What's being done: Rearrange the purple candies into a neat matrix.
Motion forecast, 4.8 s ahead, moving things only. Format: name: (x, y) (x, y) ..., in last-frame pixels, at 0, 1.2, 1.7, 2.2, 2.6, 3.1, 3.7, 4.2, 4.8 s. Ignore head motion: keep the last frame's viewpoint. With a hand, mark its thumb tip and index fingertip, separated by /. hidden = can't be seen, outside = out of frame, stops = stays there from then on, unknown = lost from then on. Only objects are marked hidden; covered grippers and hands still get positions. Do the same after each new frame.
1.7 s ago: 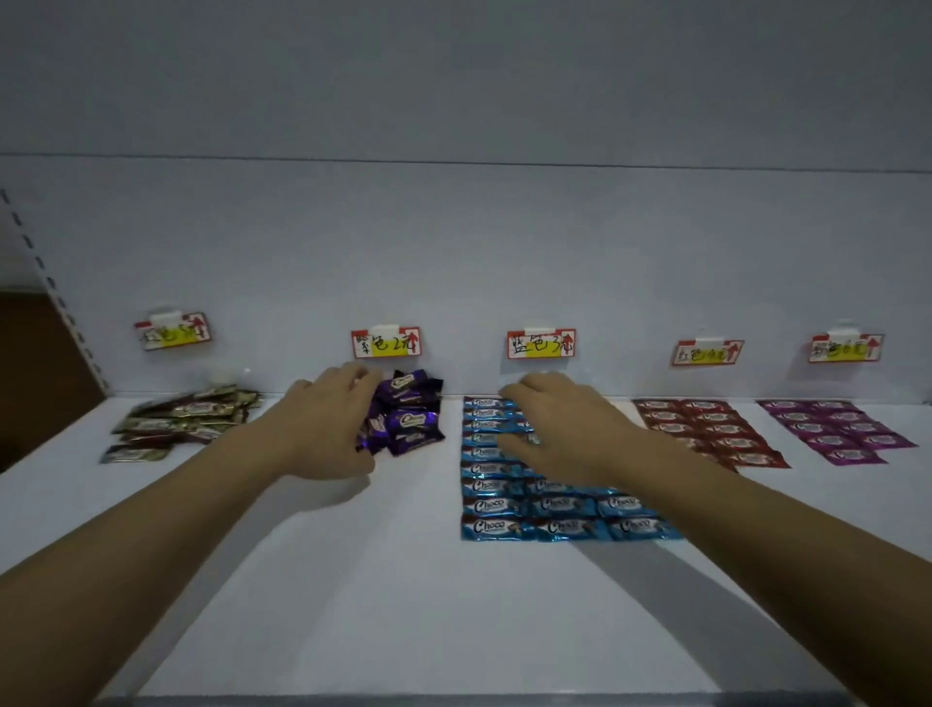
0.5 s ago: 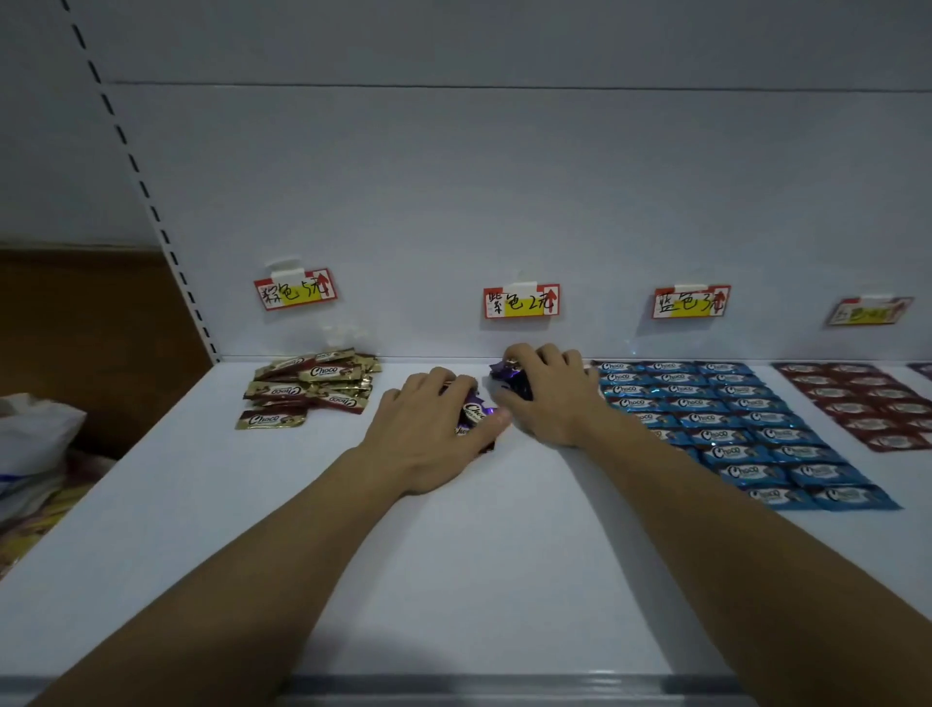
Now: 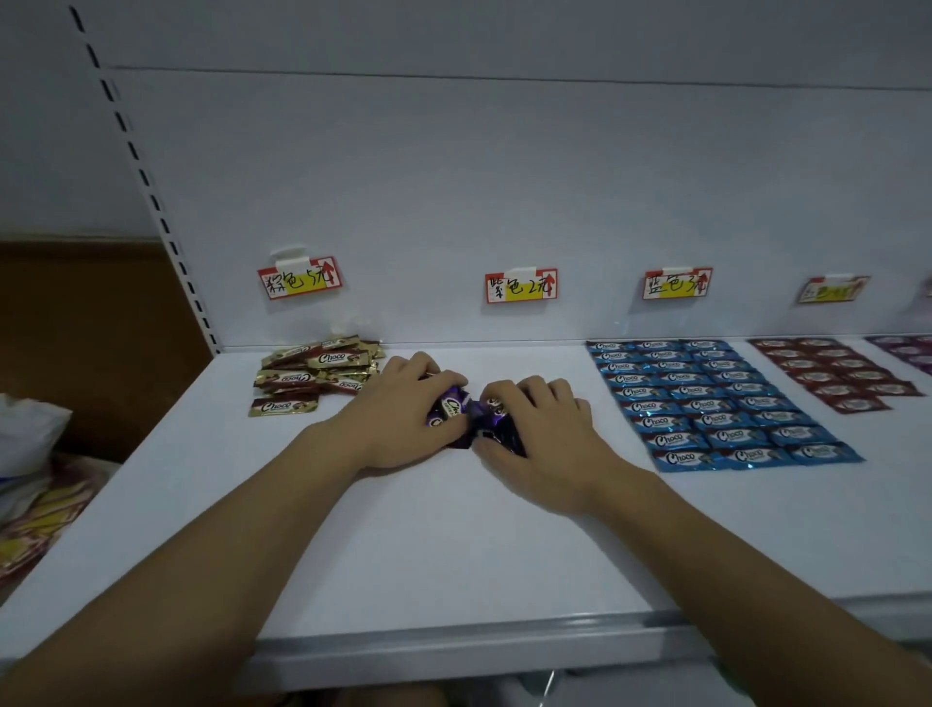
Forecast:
pile of purple candies: (475, 418) (449, 434) (466, 435) (472, 447) (486, 459) (477, 471) stops
small handful of purple candies: hidden hidden hidden hidden (442, 424) (443, 429) (441, 401) (411, 363) (422, 359)
purple Choco candy: hidden hidden hidden hidden (512, 423) (509, 395) (452, 364) hidden hidden
left hand: (469, 415)/(465, 381) (402, 438)/(449, 374) (445, 439)/(459, 409) (453, 429)/(457, 400) (461, 430)/(466, 415) (458, 424)/(466, 420) (447, 388)/(453, 392) (404, 333)/(419, 340) (412, 327)/(429, 324)
right hand: (480, 434)/(483, 403) (473, 484)/(460, 447) (474, 469)/(471, 440) (481, 453)/(484, 437) (528, 408)/(494, 404) (529, 394)/(531, 381) (464, 350)/(459, 347) (463, 373)/(440, 358) (447, 323)/(439, 322)

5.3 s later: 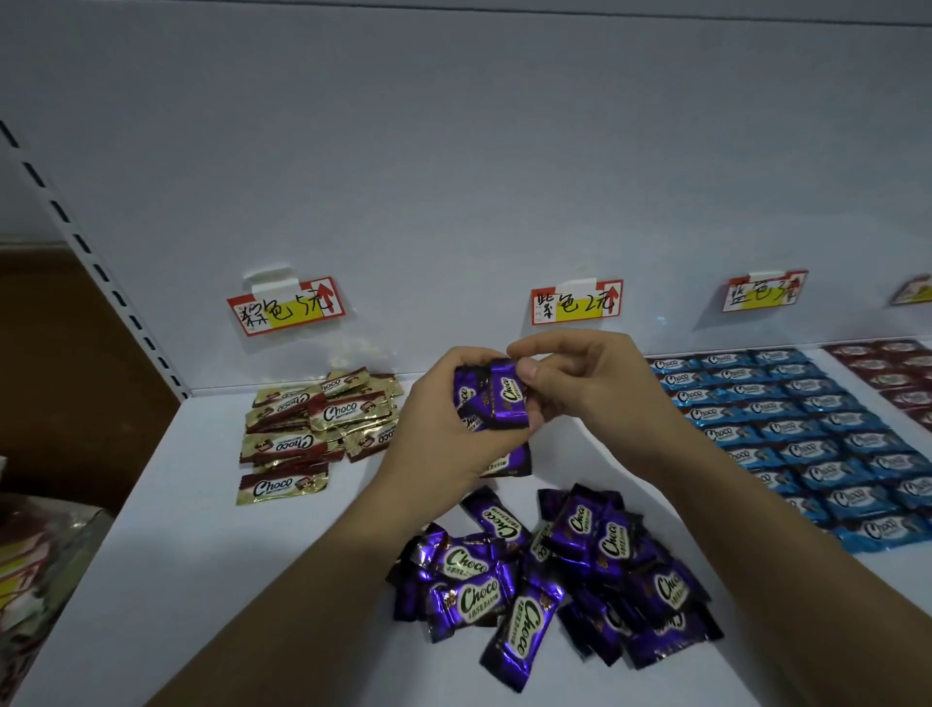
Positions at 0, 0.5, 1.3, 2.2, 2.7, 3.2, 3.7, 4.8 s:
small handful of purple candies: (488, 415) (472, 411) (455, 410) (481, 426) (442, 428) (441, 423) (445, 430) (452, 422)
purple Choco candy: (508, 394) (518, 361) (531, 379) stops
purple Choco candy: hidden (484, 356) (454, 362) (498, 370) (516, 345) (584, 347) (582, 367) (584, 370)
left hand: (538, 421)/(508, 362) (483, 369)/(492, 355) (455, 374)/(465, 369) (494, 380)/(500, 391) (428, 347)/(482, 388) (454, 375)/(479, 370) (461, 374)/(472, 399) (476, 386)/(506, 409)
right hand: (523, 364)/(513, 352) (535, 356)/(530, 334) (549, 360)/(559, 367) (526, 360)/(513, 338) (547, 373)/(539, 346) (595, 340)/(592, 329) (589, 360)/(582, 354) (559, 357)/(555, 335)

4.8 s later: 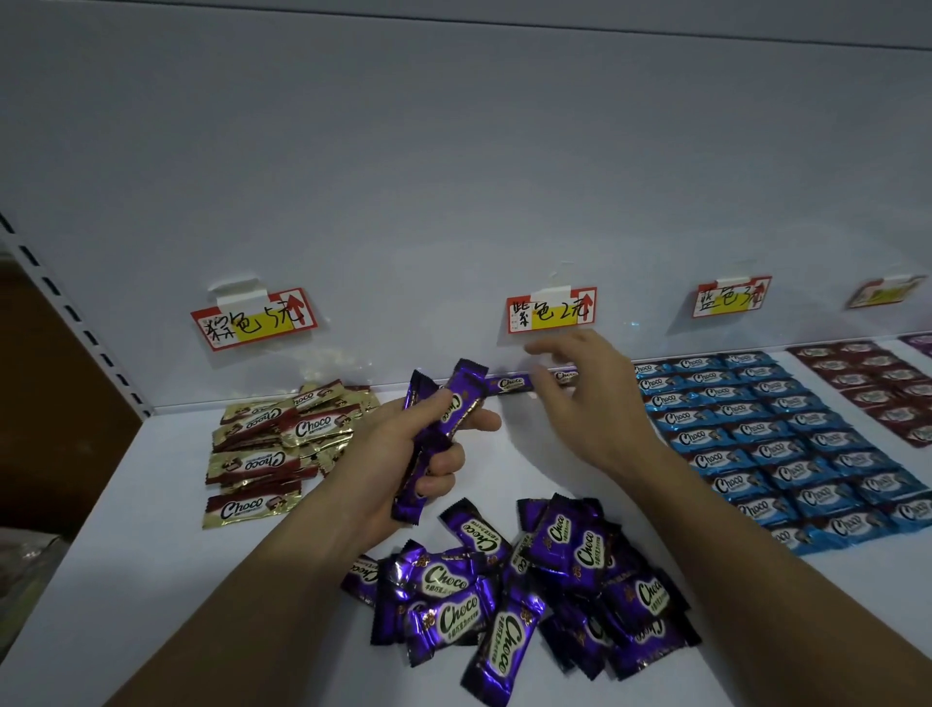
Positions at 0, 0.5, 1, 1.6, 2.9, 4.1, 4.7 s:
small handful of purple candies: (430, 434) (432, 426) (387, 404) (370, 403) (403, 404) (444, 419) (464, 438)
purple Choco candy: (463, 388) (501, 373) (475, 399) (450, 420) hidden (460, 412) (460, 412)
purple Choco candy: hidden hidden (400, 363) (382, 357) (471, 390) (539, 371) (519, 411)
left hand: (453, 397)/(484, 419) (450, 400)/(465, 414) (394, 371)/(409, 382) (377, 363)/(389, 376) (455, 391)/(454, 389) (447, 423)/(441, 354) (441, 447)/(461, 393)
right hand: (536, 365)/(531, 343) (535, 358)/(525, 349) (498, 410)/(497, 393) (472, 429)/(448, 417) (487, 388)/(482, 346) (530, 391)/(519, 365) (519, 416)/(517, 409)

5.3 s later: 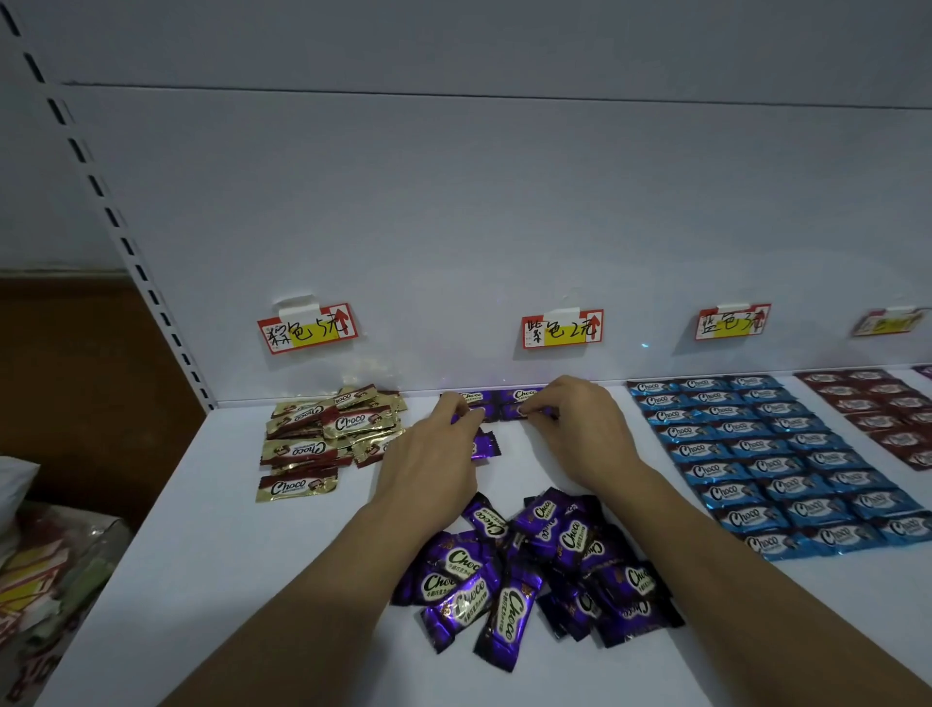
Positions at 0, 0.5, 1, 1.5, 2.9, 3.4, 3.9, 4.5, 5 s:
small handful of purple candies: (484, 445) (478, 424) (475, 421) (467, 422) hidden (526, 407) (473, 408) (410, 409) (383, 448)
purple Choco candy: hidden hidden (495, 417) (511, 397) (573, 407) hidden hidden hidden (587, 405)
purple Choco candy: hidden hidden hidden hidden hidden hidden (507, 382) (485, 411) (476, 442)
left hand: (456, 446)/(480, 395) (466, 429)/(474, 371) (486, 429)/(478, 367) (475, 415)/(485, 398) (536, 441)/(540, 399) (535, 415)/(527, 314) (444, 393)/(461, 366) (452, 405)/(456, 421) (411, 391)/(424, 383)
right hand: (534, 410)/(520, 405) (548, 393)/(536, 387) (511, 406)/(503, 383) (536, 407)/(538, 384) (584, 402)/(582, 398) (529, 379)/(524, 383) (539, 374)/(538, 372) (512, 402)/(511, 385) (499, 431)/(497, 431)

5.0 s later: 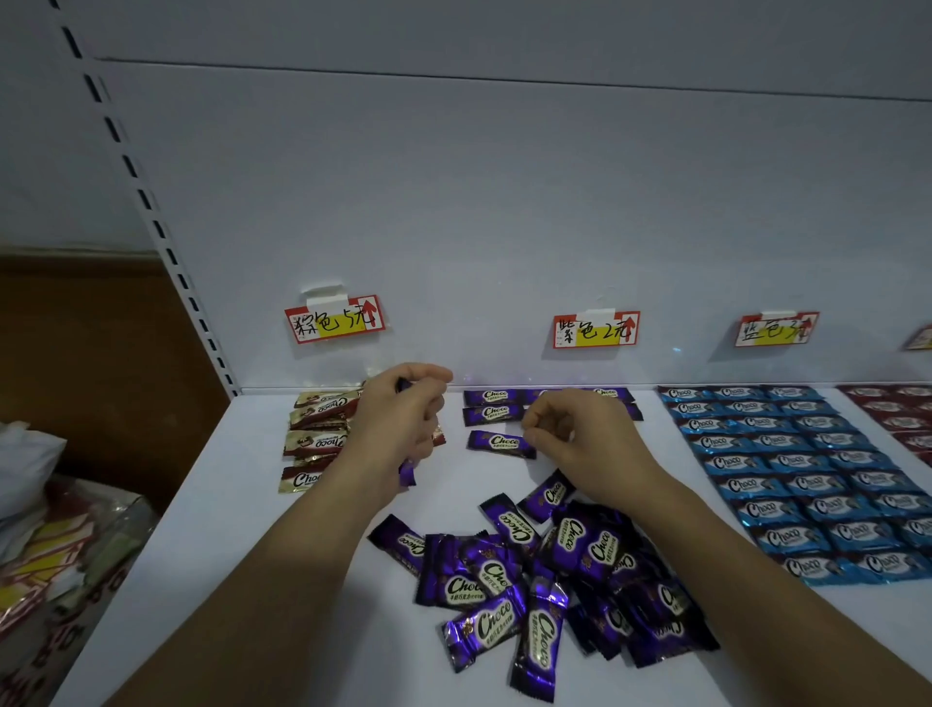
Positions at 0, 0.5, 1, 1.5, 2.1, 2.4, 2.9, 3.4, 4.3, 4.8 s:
small handful of purple candies: (406, 445) (411, 425) (435, 419) hidden hidden hidden hidden hidden hidden hidden
purple Choco candy: hidden hidden (464, 430) (565, 399) (575, 447) (575, 447) (575, 447) (585, 457) (561, 436) (549, 430)
left hand: (437, 388)/(451, 380) (422, 372)/(432, 360) (434, 403)/(441, 367) (433, 392)/(477, 370) (508, 429)/(517, 419) (498, 426)/(514, 421) stops
right hand: (525, 432)/(524, 433) (517, 431)/(502, 427) (497, 416)/(504, 420) (563, 413)/(561, 400) (587, 419)/(582, 412) (559, 418)/(549, 414) (580, 395)/(567, 391) (584, 462)/(579, 448) (569, 443)/(564, 429) (564, 437)/(557, 424)

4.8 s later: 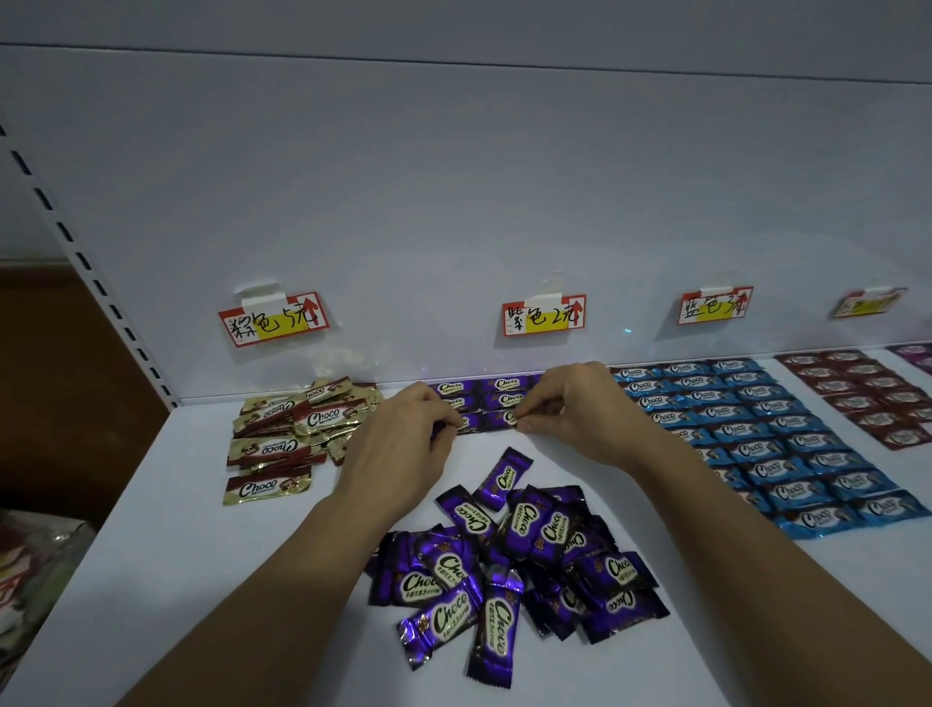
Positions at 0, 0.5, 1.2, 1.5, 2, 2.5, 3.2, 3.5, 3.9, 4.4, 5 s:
purple Choco candy: hidden hidden (499, 378) (505, 388) (580, 415) (571, 412) (578, 417) (578, 417) (578, 417) hidden hidden
large handful of purple candies: hidden hidden hidden hidden (577, 558) (577, 558) (577, 558) (563, 568) (538, 526) (536, 395) (395, 407)
left hand: (452, 416)/(463, 412) (440, 381)/(451, 350) (471, 400)/(477, 389) (475, 400)/(478, 394) (511, 446)/(524, 435) (514, 451)/(524, 444) (453, 439)/(465, 444) (443, 437)/(460, 447) (451, 431)/(471, 446) (429, 354)/(463, 346) (386, 362)/(411, 349)
right hand: (519, 423)/(512, 412) (505, 393)/(501, 374) (526, 391)/(520, 373) (518, 405)/(515, 384) (582, 420)/(570, 412) (578, 411)/(566, 400) (593, 587)/(504, 458) (606, 629)/(486, 521) (553, 556)/(504, 500) (524, 416)/(514, 383) (377, 417)/(371, 341)

